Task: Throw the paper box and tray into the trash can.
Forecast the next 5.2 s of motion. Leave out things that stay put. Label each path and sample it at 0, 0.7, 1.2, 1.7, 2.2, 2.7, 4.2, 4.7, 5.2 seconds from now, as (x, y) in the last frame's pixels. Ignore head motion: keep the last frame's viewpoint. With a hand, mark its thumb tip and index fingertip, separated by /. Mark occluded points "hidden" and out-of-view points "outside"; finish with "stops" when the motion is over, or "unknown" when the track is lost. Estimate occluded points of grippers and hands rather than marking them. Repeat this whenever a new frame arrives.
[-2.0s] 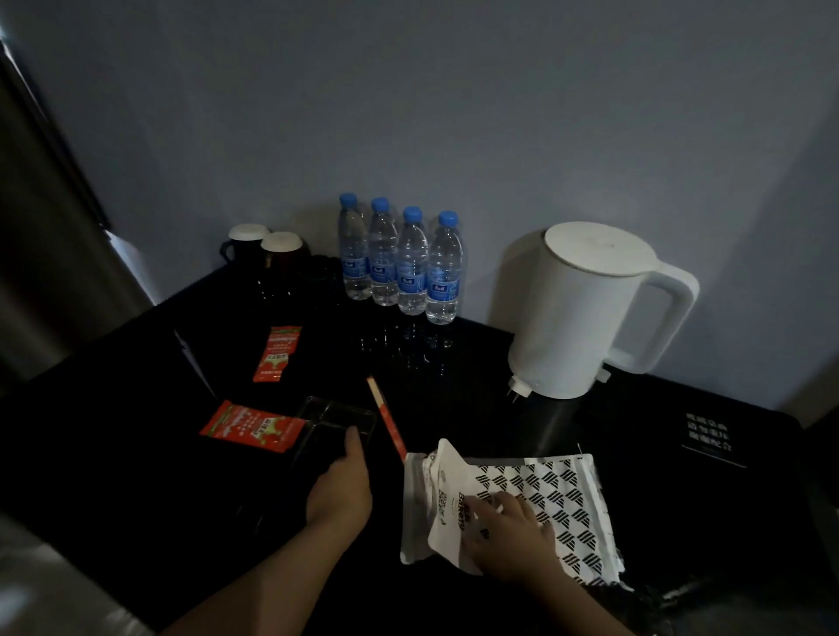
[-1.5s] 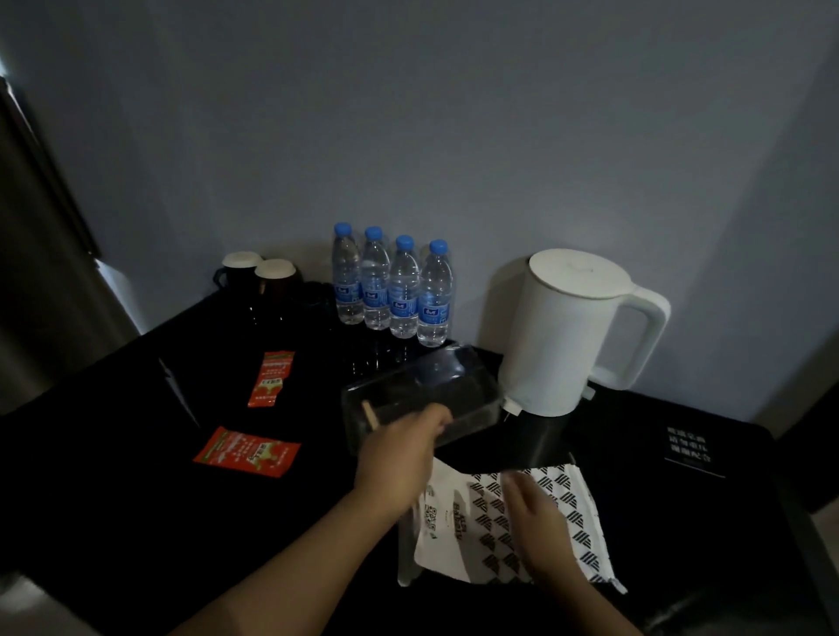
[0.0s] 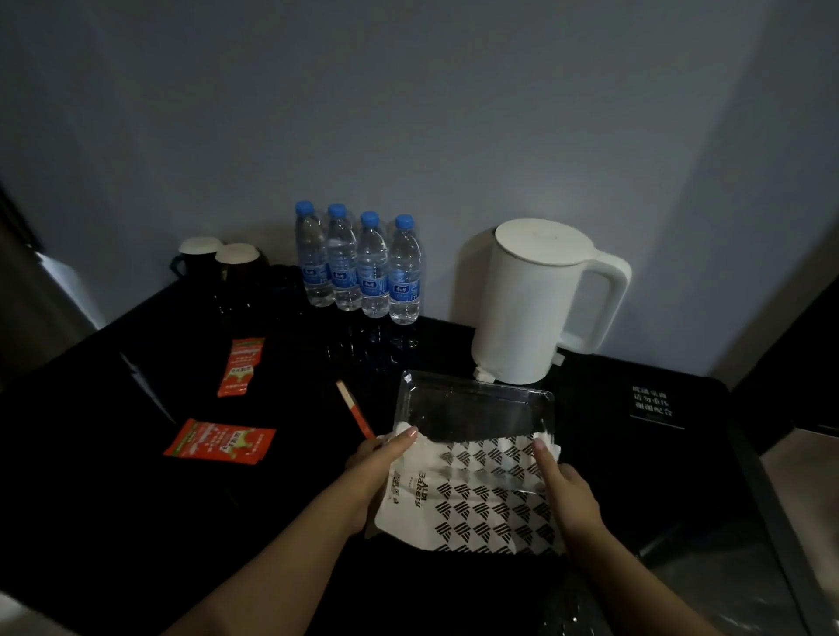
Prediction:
white patterned paper box: (465, 496) (448, 499) (482, 523) (713, 577) outside outside outside outside outside
clear plastic tray: (475, 433) (468, 485) (502, 518) (734, 558) outside outside outside outside outside
left hand: (419, 432)/(410, 440) (385, 469)/(377, 463) (420, 466)/(416, 412) (665, 518)/(636, 466) outside/(802, 484) outside outside outside outside
right hand: (533, 432)/(525, 471) (522, 460)/(504, 466) (535, 517)/(543, 506) (820, 603)/(807, 566) outside outside outside outside outside

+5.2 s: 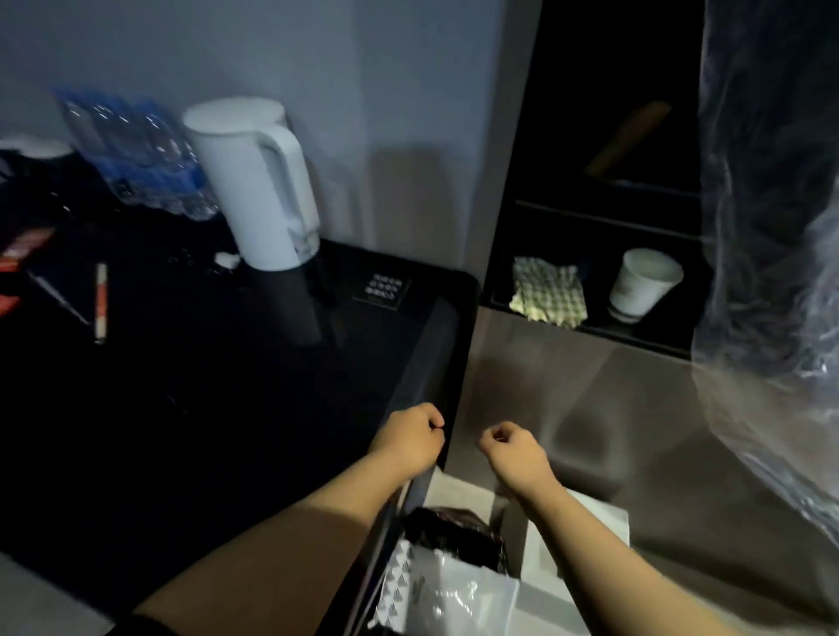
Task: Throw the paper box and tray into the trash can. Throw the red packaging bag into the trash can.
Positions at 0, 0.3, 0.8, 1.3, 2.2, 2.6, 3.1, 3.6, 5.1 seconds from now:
red snack packet: (24, 247) (24, 247) (24, 247) (24, 247) (24, 247) (21, 245) (2, 251) (23, 259) outside
red snack packet: (7, 304) (7, 304) (7, 304) (7, 304) (7, 304) (7, 304) (4, 310) (1, 310) outside
left hand: (434, 424)/(442, 423) (316, 386)/(330, 380) outside/(3, 414) outside outside (6, 278)/(35, 253) outside (6, 274)/(4, 263) outside
right hand: (480, 435)/(478, 440) (368, 397)/(372, 399) (47, 424)/(43, 431) outside outside/(26, 282) (4, 292)/(35, 282) (8, 287)/(38, 283) (4, 291)/(31, 287) outside

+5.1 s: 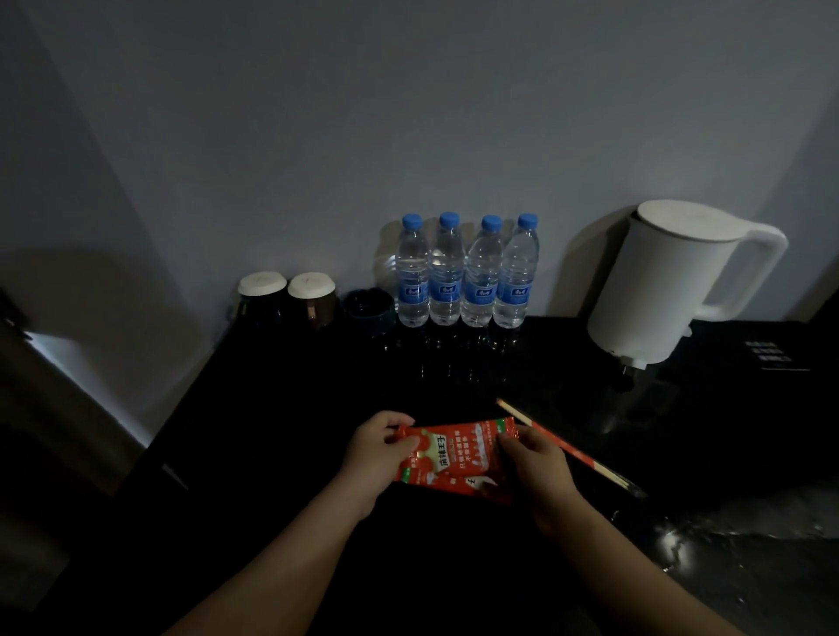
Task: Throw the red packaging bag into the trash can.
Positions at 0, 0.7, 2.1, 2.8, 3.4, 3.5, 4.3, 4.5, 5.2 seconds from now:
red snack packet: (456, 446) (639, 580) outside outside outside outside outside outside outside
red snack packet: (459, 481) outside outside outside outside outside outside outside outside
left hand: (416, 431)/(413, 417) (630, 581)/(618, 568) outside outside outside outside outside outside outside
right hand: (498, 431)/(490, 429) (727, 586)/(704, 553) outside outside outside outside outside outside outside

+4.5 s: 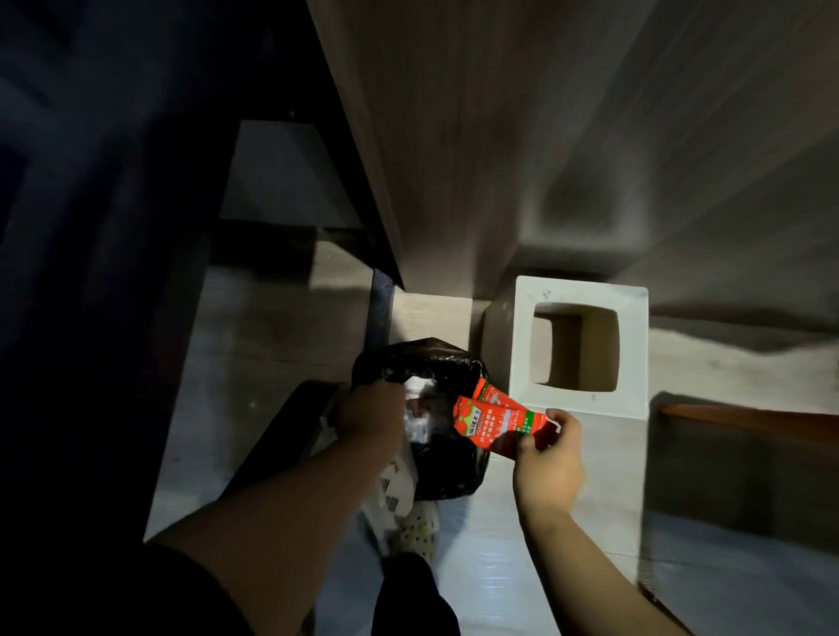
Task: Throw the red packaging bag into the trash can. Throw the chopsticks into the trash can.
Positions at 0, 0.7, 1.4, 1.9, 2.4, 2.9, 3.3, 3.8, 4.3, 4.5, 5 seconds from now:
white patterned paper box: (391, 485) (393, 464) (412, 438) (385, 442) stops
clear plastic tray: (400, 466) (405, 418) (424, 421) (402, 431) stops
red snack packet: (496, 421) (463, 433) (434, 391) stops
red snack packet: (501, 400) (469, 450) (438, 400) stops
left hand: (386, 394)/(387, 400) (394, 395)/(398, 388) (400, 411)/(402, 400) (293, 247)/(331, 206) unknown
right hand: (532, 435)/(546, 412) (486, 441)/(493, 416) (450, 436)/(463, 419) (333, 296)/(376, 245) unknown

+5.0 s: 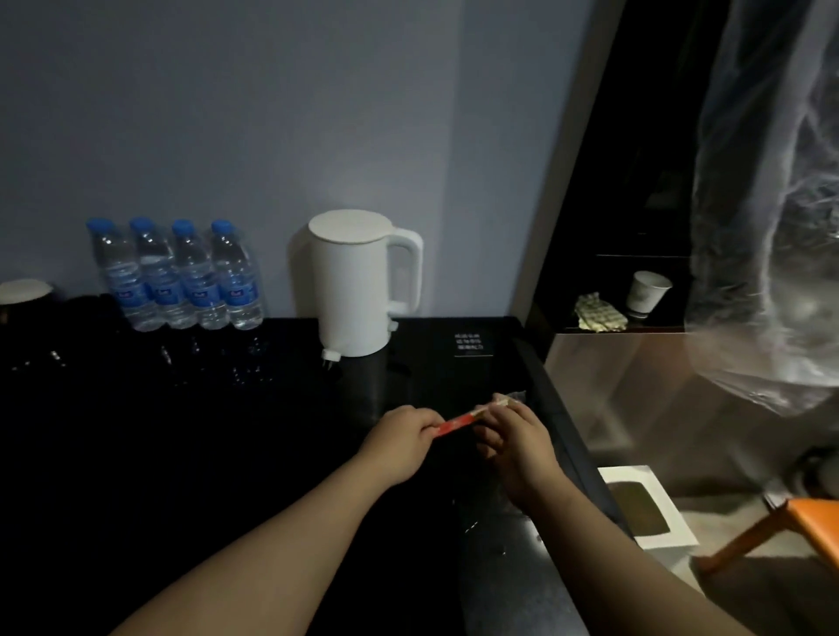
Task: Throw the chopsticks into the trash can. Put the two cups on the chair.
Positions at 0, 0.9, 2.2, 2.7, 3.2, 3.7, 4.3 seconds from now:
chopsticks in red wrapper: (455, 424) (710, 461) hidden hidden hidden hidden hidden
left hand: (434, 425)/(449, 427) (649, 452)/(642, 448) (518, 417)/(509, 409) (143, 491)/(151, 473) outside outside outside
right hand: (489, 405)/(486, 401) (736, 430)/(730, 435) (553, 416)/(548, 412) (214, 473)/(217, 466) outside outside outside

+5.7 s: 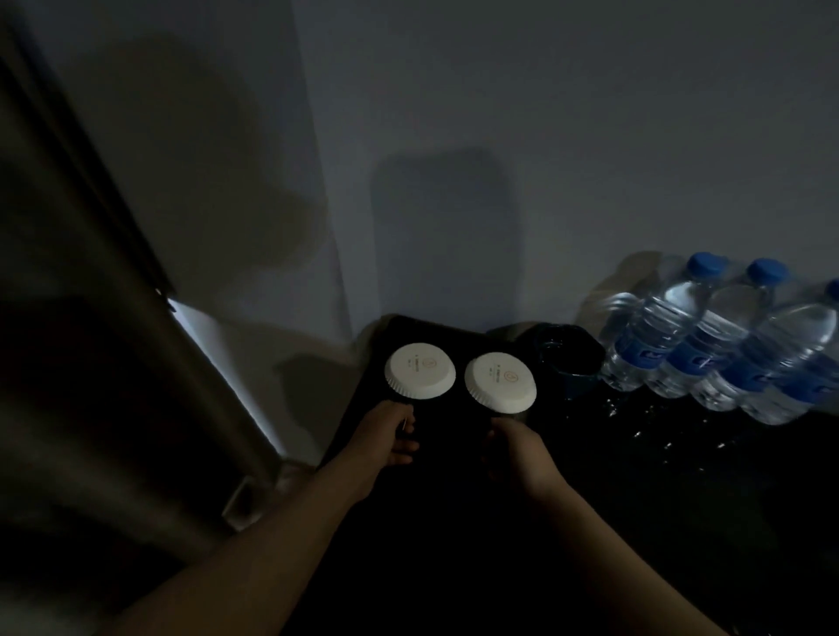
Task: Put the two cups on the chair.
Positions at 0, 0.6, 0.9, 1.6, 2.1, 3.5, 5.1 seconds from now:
dark green cup with white lid: (419, 388) (372, 553) (359, 613) outside outside hidden outside
dark brown cup with white lid: (498, 399) (486, 570) outside outside hidden hidden outside
left hand: (409, 406)/(414, 421) (360, 532)/(354, 606) (342, 599)/outside outside outside unknown
right hand: (488, 425)/(490, 437) (500, 566)/(476, 592) outside outside unknown

